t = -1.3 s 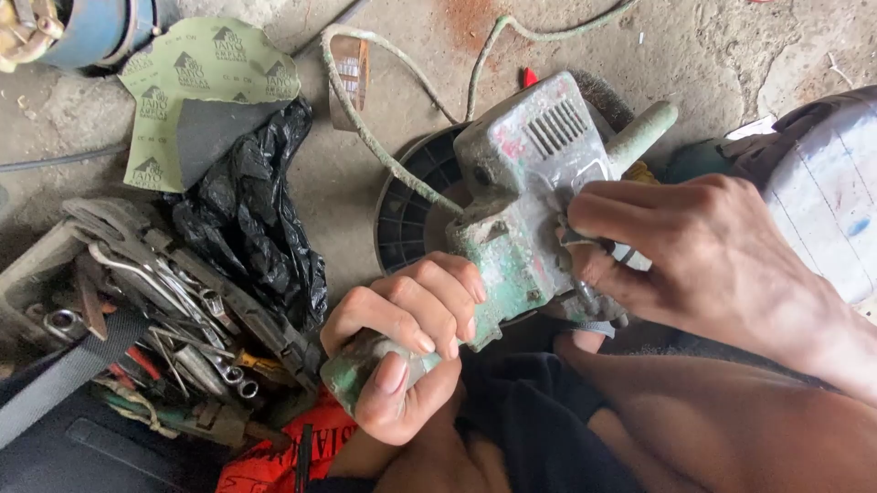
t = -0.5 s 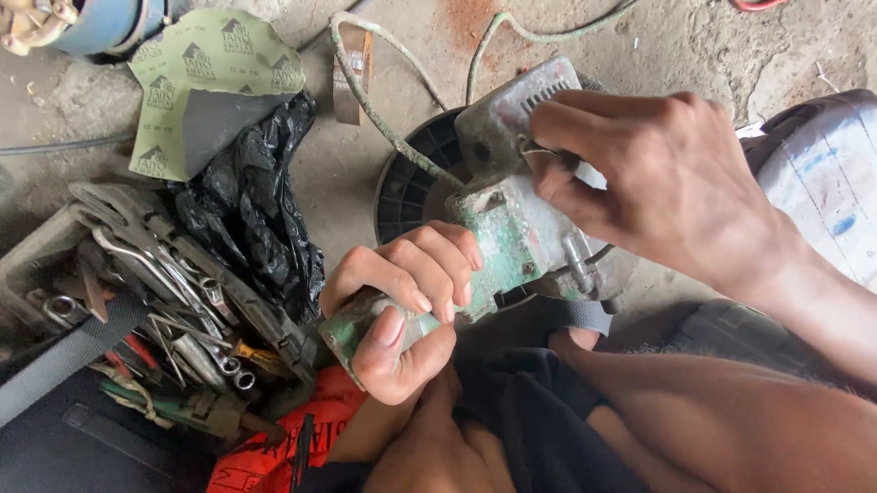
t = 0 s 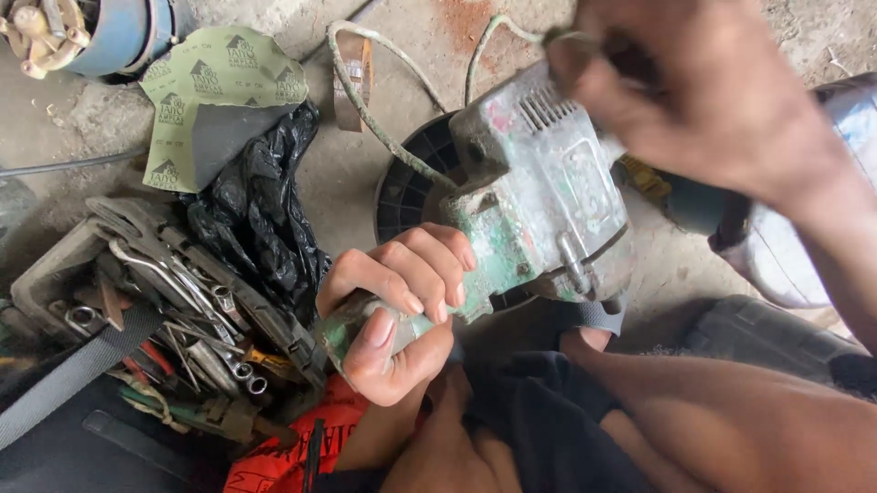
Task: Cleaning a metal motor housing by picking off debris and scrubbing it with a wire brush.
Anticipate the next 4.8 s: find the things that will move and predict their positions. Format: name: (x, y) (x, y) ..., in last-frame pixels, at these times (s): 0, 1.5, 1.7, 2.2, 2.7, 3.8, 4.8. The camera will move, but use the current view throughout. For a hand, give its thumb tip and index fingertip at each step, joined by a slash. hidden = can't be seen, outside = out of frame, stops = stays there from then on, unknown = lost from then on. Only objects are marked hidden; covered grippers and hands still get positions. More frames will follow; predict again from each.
worn green and silver metal power drill: (522, 214) (516, 169) (513, 170) (513, 179) (507, 191) (494, 201) (508, 202)
small folded piece of sandpaper: (569, 38) (689, 146) (651, 193) (536, 171) (513, 243) (474, 182) (467, 176)
left hand: (400, 316)/(403, 304) (385, 287)/(402, 278) (381, 294)/(399, 282) (390, 284)/(403, 277) (397, 299)/(403, 289) (378, 301)/(387, 293) (374, 299)/(388, 288)
right hand: (562, 72)/(597, 87) (686, 160)/(701, 168) (637, 213)/(646, 213) (538, 187)/(569, 183) (523, 244)/(541, 229) (479, 190)/(498, 180) (467, 185)/(497, 173)

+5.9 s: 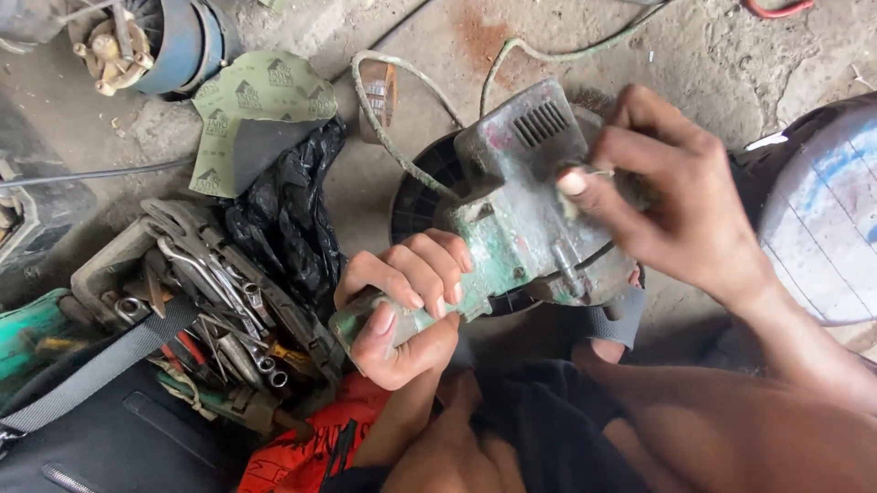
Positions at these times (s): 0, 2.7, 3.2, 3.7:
worn green and silver metal power drill: (515, 219) hidden hidden (505, 260)
small folded piece of sandpaper: (575, 183) (536, 218) (524, 257) (532, 241)
right hand: (568, 180)/(601, 196) (533, 237)/(546, 211) (507, 272)/(527, 246) (543, 258)/(549, 233)

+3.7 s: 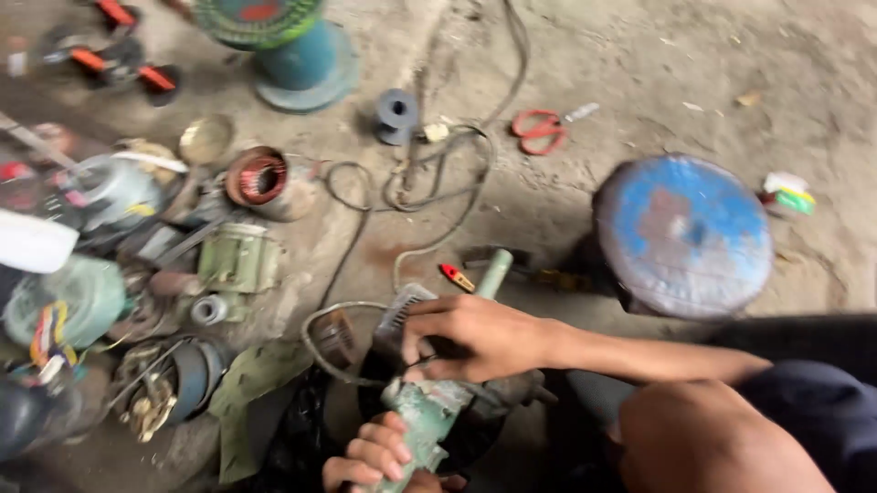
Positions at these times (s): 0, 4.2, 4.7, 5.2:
small folded piece of sandpaper: (411, 370) (406, 383) (400, 389) (413, 384)
right hand: (424, 375)/(418, 360) (425, 387)/(415, 373) (412, 390)/(406, 378) (421, 374)/(412, 364)

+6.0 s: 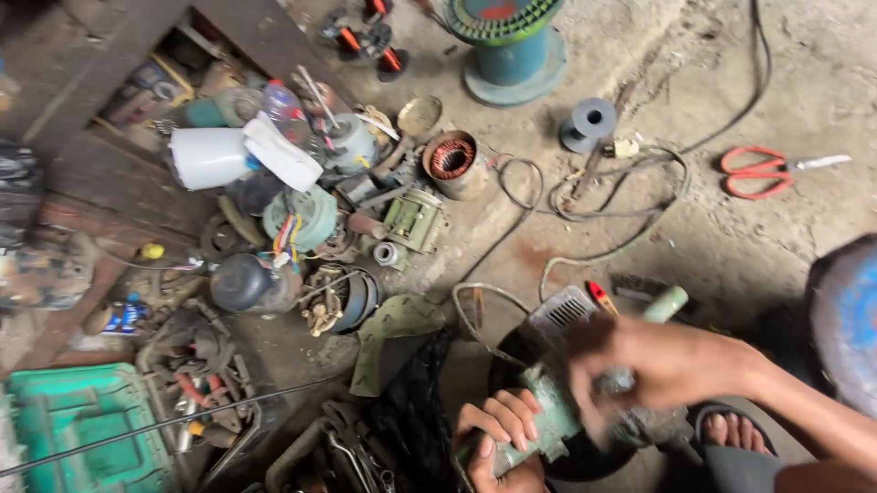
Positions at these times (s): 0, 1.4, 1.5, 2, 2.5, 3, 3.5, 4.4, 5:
worn green and silver metal power drill: (575, 383) (576, 377) (572, 378) (569, 379) (572, 377) (558, 384) (561, 377) (562, 366) (560, 363)
small folded piece of sandpaper: (606, 418) (573, 364) (573, 382) (572, 356) (572, 351) (610, 379) (578, 371) (590, 377) (581, 368)
left hand: (490, 444)/(501, 443) (482, 436)/(493, 430) (483, 434)/(494, 429) (486, 433)/(496, 431) (489, 435)/(499, 430) (489, 441)/(500, 438) (500, 441)/(507, 437) (500, 429)/(510, 426) (494, 427)/(505, 423)
right hand: (598, 423)/(590, 403) (578, 374)/(579, 361) (584, 381)/(580, 369) (594, 373)/(583, 358) (594, 364)/(580, 345) (630, 381)/(612, 368) (597, 374)/(581, 358) (616, 361)/(601, 355) (609, 356)/(594, 352)

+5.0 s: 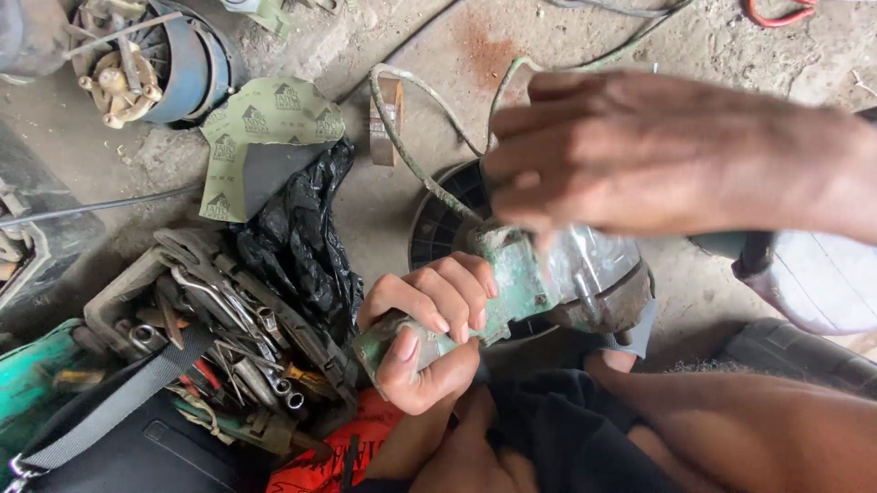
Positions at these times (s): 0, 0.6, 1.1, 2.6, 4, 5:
worn green and silver metal power drill: (534, 244) (533, 259) (536, 253) (528, 260) (522, 280) (513, 261)
small folded piece of sandpaper: (534, 238) (541, 292) (521, 240) (535, 312) (533, 328) (507, 255)
left hand: (414, 335)/(431, 327) (402, 342)/(424, 330) (398, 340)/(422, 331) (393, 334)/(417, 325) (374, 341)/(398, 331) (392, 288)/(410, 291)
right hand: (574, 224)/(563, 221) (568, 259)/(561, 247) (552, 240)/(559, 214) (556, 282)/(556, 254) (538, 324)/(541, 272) (527, 292)/(522, 244)

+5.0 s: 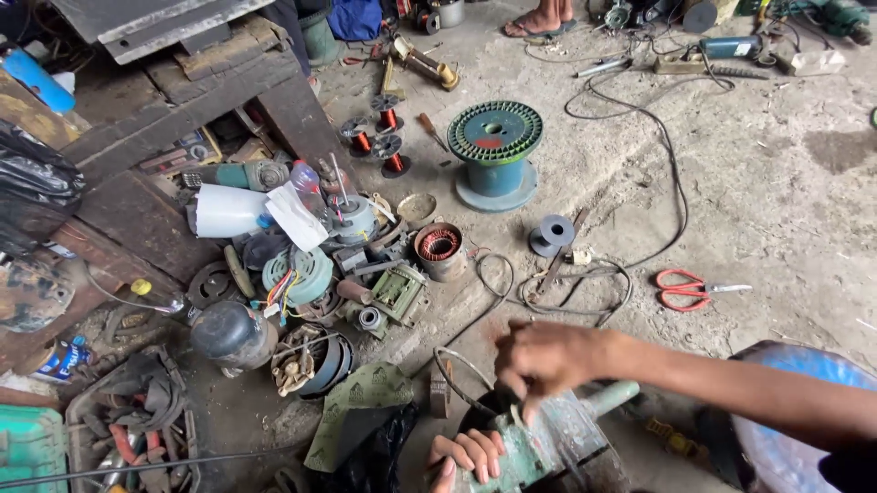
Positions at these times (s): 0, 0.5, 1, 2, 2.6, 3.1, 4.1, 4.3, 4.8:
small folded piece of sandpaper: (521, 415) (522, 422) (535, 471) (529, 431) (537, 441) (537, 438) (535, 431) (530, 435) (516, 421)
left hand: (452, 464)/(465, 467) (445, 463)/(459, 466) (440, 469)/(458, 468) (445, 450)/(457, 453) (446, 451)/(460, 455) (448, 445)/(462, 453) (449, 449)/(459, 448) (448, 452)/(458, 452) (446, 456)/(458, 456)
right hand: (538, 440)/(530, 408) (537, 436)/(526, 397) (553, 469)/(536, 435) (545, 437)/(524, 413) (551, 450)/(514, 419) (552, 449)/(521, 422) (547, 445)/(514, 410) (543, 446)/(523, 420) (530, 427)/(515, 411)

